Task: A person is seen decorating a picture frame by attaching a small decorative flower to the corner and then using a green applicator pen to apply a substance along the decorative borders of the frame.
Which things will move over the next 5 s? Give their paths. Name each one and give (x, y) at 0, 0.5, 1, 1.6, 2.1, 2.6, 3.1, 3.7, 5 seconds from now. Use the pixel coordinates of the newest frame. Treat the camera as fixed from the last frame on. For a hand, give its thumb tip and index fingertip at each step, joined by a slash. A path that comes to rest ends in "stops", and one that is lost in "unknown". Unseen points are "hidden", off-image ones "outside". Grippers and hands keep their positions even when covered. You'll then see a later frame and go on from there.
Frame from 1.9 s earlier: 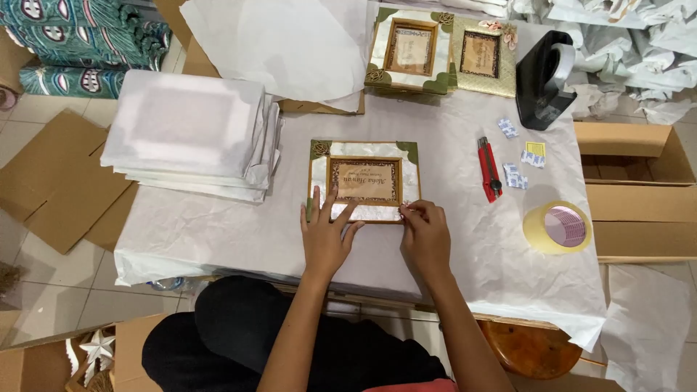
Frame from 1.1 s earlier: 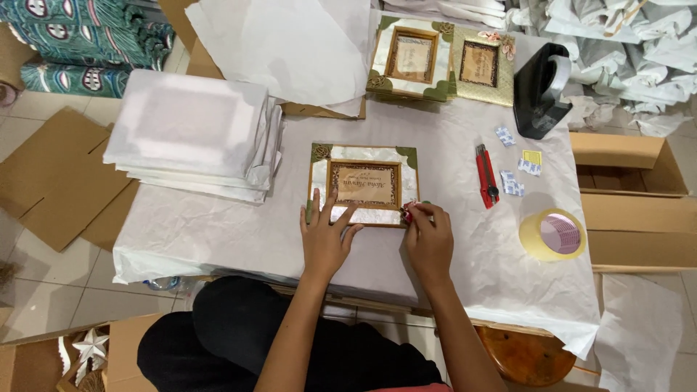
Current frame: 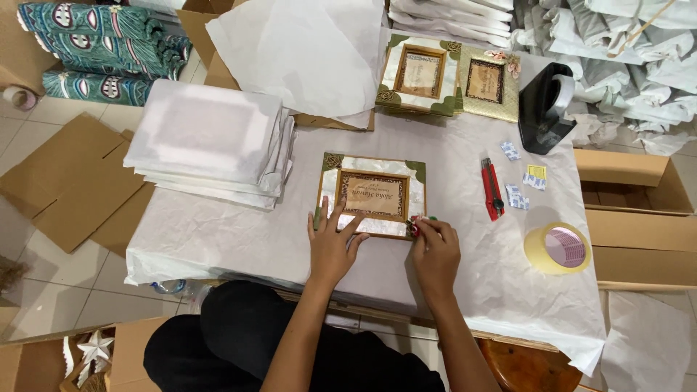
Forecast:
small red and green multicolored fabric piece: (418, 225) (419, 227) (416, 227) (416, 229) (409, 224) (422, 235) (415, 225) (430, 237) (411, 230)
right hand: (426, 234)/(416, 224) (412, 240)/(407, 231) (420, 235)/(414, 229) (415, 239)/(410, 234) (413, 229)/(409, 222) (426, 241)/(420, 234) (419, 228)/(414, 219) (434, 237)/(432, 230) (416, 232)/(413, 224)

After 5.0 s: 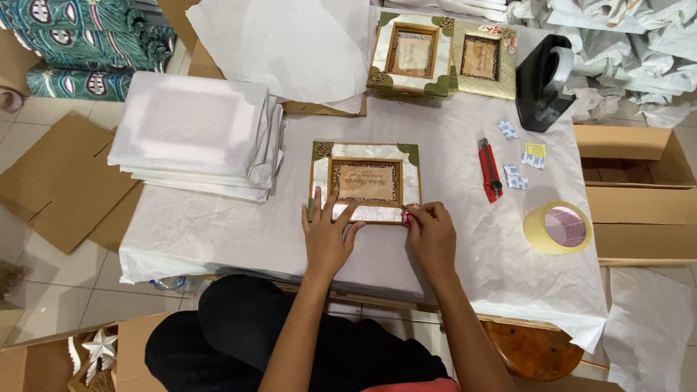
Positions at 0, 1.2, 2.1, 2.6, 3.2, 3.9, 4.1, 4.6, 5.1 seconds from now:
small red and green multicolored fabric piece: (407, 217) (413, 220) (418, 222) (414, 216) (422, 215) (419, 222) (423, 226) (410, 209) (429, 224)
right hand: (412, 219)/(409, 210) (416, 222)/(416, 215) (421, 223)/(418, 217) (413, 215)/(411, 209) (422, 214)/(422, 207) (420, 224)/(419, 218) (422, 225)/(422, 218) (403, 215)/(404, 205) (423, 222)/(423, 216)

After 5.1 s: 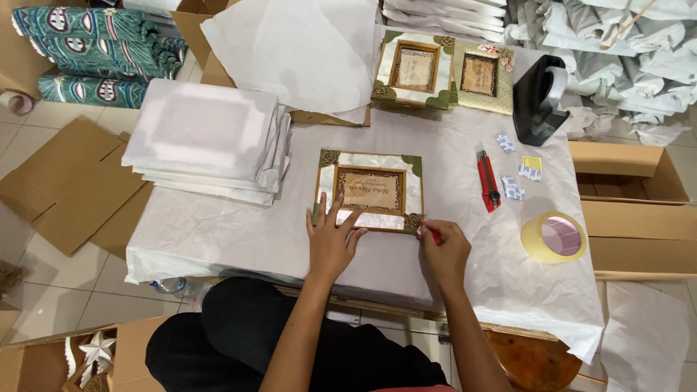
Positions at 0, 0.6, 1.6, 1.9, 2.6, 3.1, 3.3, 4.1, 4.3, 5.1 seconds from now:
small red and green multicolored fabric piece: (430, 231) (416, 219) (417, 221) (406, 227) (336, 217) (333, 214) (331, 214) (336, 212) (334, 213) (350, 217)
left hand: (365, 229)/(363, 212) (365, 230)/(363, 212) (367, 230)/(365, 210) (374, 234)/(377, 209) (335, 223)/(332, 222) (334, 221)/(329, 223) (331, 221)/(328, 224) (330, 221)/(327, 205) (331, 221)/(329, 211) (344, 225)/(347, 215)
right hand: (425, 229)/(424, 223) (415, 230)/(412, 222) (419, 235)/(412, 228) (398, 227)/(402, 220) (413, 172)/(424, 156) (406, 171)/(419, 155) stops

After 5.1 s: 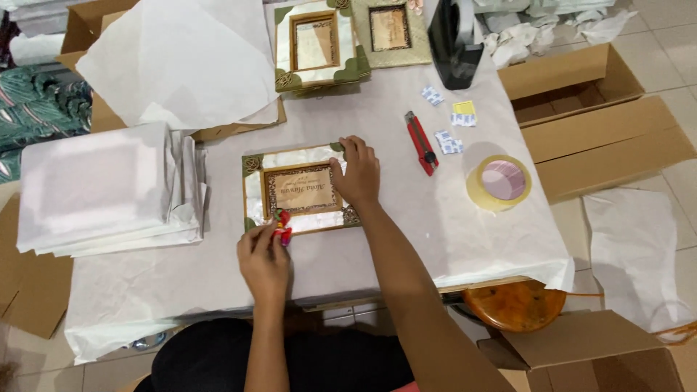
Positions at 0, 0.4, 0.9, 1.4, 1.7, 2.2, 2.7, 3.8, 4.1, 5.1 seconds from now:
small red and green multicolored fabric piece: (281, 228) (254, 231) (260, 226) (248, 232) (257, 233) (259, 235) (257, 223) (267, 220) (256, 213) (262, 221)
left hand: (277, 237)/(277, 226) (250, 241)/(247, 230) (255, 233)/(253, 223) (244, 243)/(240, 231) (255, 245)/(254, 233) (257, 246)/(256, 234) (254, 229)/(253, 219) (265, 226)/(265, 213) (251, 217)/(252, 201) (260, 223)/(258, 214)

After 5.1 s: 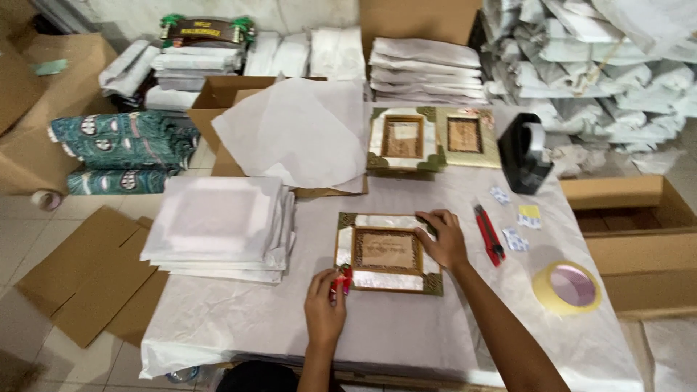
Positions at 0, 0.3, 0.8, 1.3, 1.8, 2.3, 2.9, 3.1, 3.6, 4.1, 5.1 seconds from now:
small red and green multicolored fabric piece: (342, 280) (341, 279) (337, 278) (344, 280) (336, 280) (346, 278) (344, 275) (348, 277) (362, 281) (356, 280) (343, 276)
left hand: (340, 281)/(339, 273) (337, 284)/(338, 273) (334, 280)/(333, 271) (343, 284)/(344, 274) (337, 280)/(334, 270) (342, 283)/(341, 271) (341, 283)/(340, 268) (341, 279)/(341, 269) (355, 286)/(358, 275) (350, 286)/(352, 274) (339, 279)/(339, 269)

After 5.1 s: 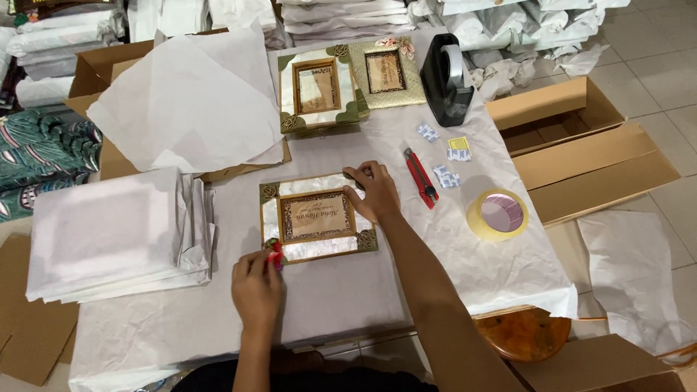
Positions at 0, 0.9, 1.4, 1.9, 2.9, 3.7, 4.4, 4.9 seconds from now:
small red and green multicolored fabric piece: (274, 256) (266, 251) (286, 254) (260, 251) (278, 257) (257, 257) (248, 255) (271, 262)
left hand: (270, 261)/(268, 250) (266, 257)/(262, 250) (283, 260)/(282, 251) (259, 256)/(254, 248) (278, 264)/(278, 252) (259, 261)/(251, 248) (246, 264)/(244, 248) (283, 261)/(278, 253)

